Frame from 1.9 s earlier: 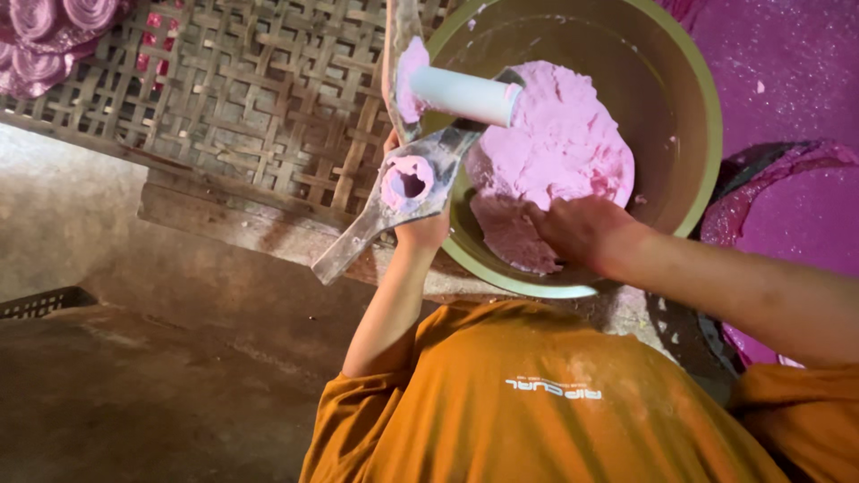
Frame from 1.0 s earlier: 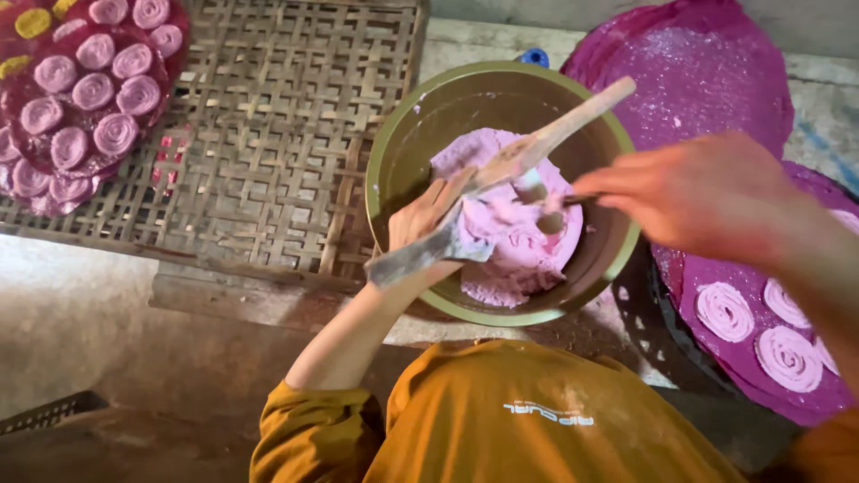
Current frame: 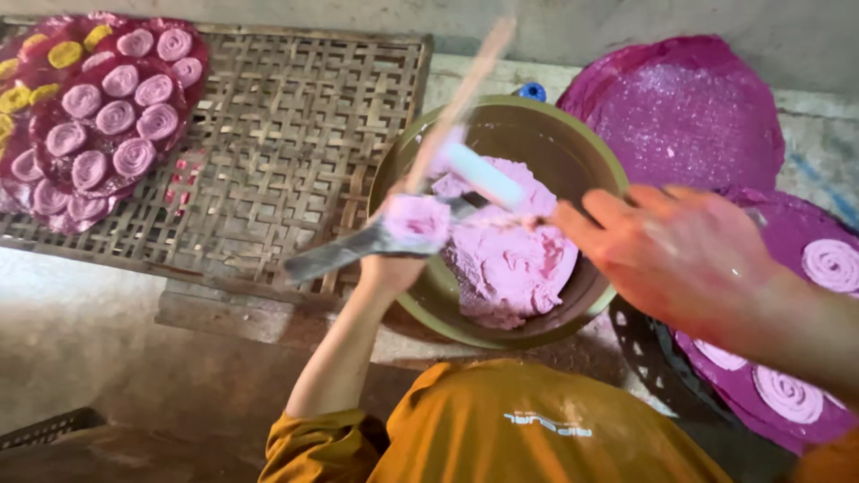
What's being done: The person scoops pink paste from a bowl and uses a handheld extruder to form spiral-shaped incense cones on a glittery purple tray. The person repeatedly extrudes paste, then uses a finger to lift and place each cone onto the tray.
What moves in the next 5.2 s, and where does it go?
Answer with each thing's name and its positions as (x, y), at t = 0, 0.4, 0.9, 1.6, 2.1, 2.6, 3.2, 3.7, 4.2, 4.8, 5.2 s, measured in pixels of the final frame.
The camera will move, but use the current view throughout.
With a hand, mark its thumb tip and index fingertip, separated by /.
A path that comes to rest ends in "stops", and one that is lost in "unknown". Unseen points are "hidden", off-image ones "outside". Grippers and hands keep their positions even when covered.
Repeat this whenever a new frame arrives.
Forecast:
wooden-handled paste extruder: (419, 215) (437, 214) (417, 174) (442, 200) (534, 336) (595, 329) outside outside (845, 317) (803, 286) (831, 286)
small wooden spatula: (510, 221) (499, 231) (484, 235) hidden hidden hidden (505, 259) stops
round purple tray with pink spirals: (785, 309) (785, 309) (785, 309) (785, 309) (785, 309) (785, 309) (737, 303) (776, 289) (751, 303) stops
left hand: (439, 211)/(435, 205) (454, 212)/(445, 185) (443, 193)/(419, 154) (446, 232)/(446, 220) (543, 347)/(550, 319) (570, 342)/(576, 307) (670, 243)/(654, 215) (713, 290)/(685, 241) (760, 213)/(807, 193) (710, 180)/(728, 181) (721, 183)/(746, 184)
right hand: (620, 241)/(582, 216) (558, 249)/(529, 222) (520, 260)/(509, 228) (530, 273)/(532, 220) (600, 398)/(603, 378) (695, 406)/(646, 320) outside outside outside/(828, 378) outside/(823, 360) outside

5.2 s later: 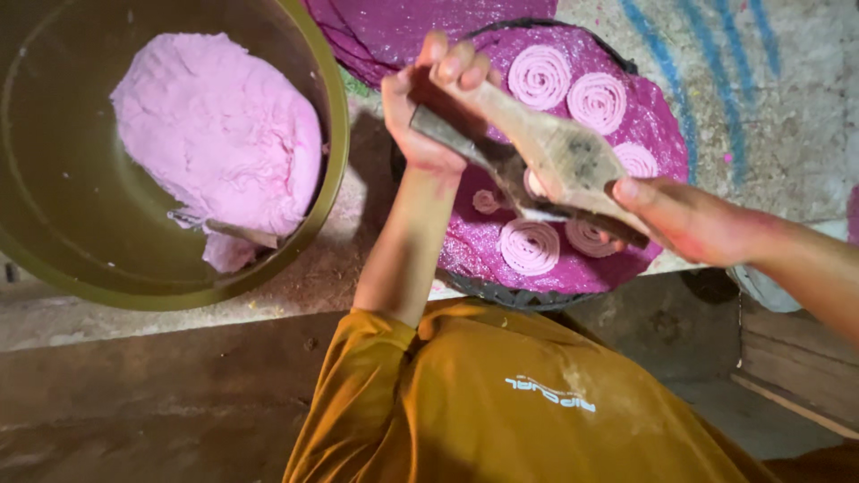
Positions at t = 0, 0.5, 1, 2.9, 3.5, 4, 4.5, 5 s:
wooden-handled paste extruder: (545, 172) (541, 186) (516, 150) (682, 127) (804, 105) (825, 169) (823, 177) (588, 164)
small partial coil of pink paste: (486, 201) (486, 201) (486, 201) (486, 201) (525, 194) (525, 173) (426, 89) hidden
left hand: (402, 72)/(428, 66) (388, 78)/(416, 69) (363, 30)/(394, 28) outside (519, 208)/(539, 181) (542, 183)/(556, 150) (418, 77)/(422, 58) (458, 59)/(532, 22)
right hand: (621, 185)/(595, 235) (624, 195)/(592, 248) (589, 162)/(573, 207) (812, 169)/(720, 179) outside/(777, 124) outside/(768, 209) outside/(769, 225) (653, 183)/(605, 214)

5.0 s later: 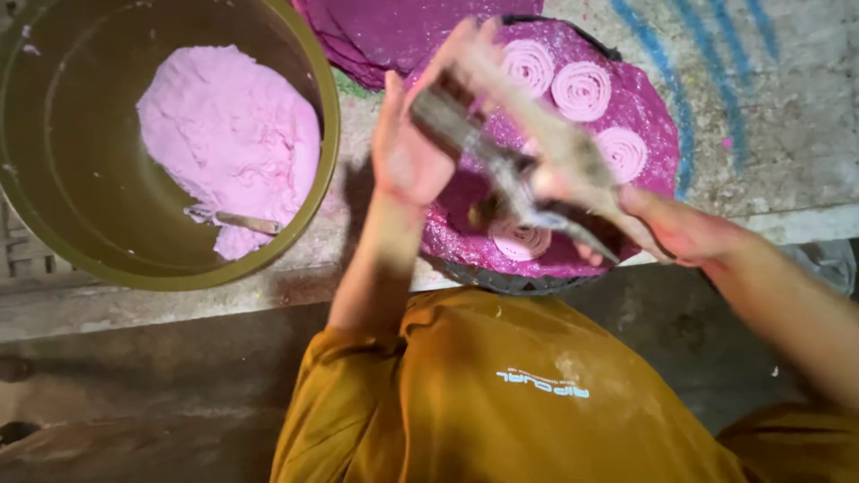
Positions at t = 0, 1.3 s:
wooden-handled paste extruder: (540, 172) (500, 142)
left hand: (388, 78)/(463, 37) (347, 47)/(386, 54)
right hand: (615, 188)/(574, 220) (560, 149)/(564, 187)

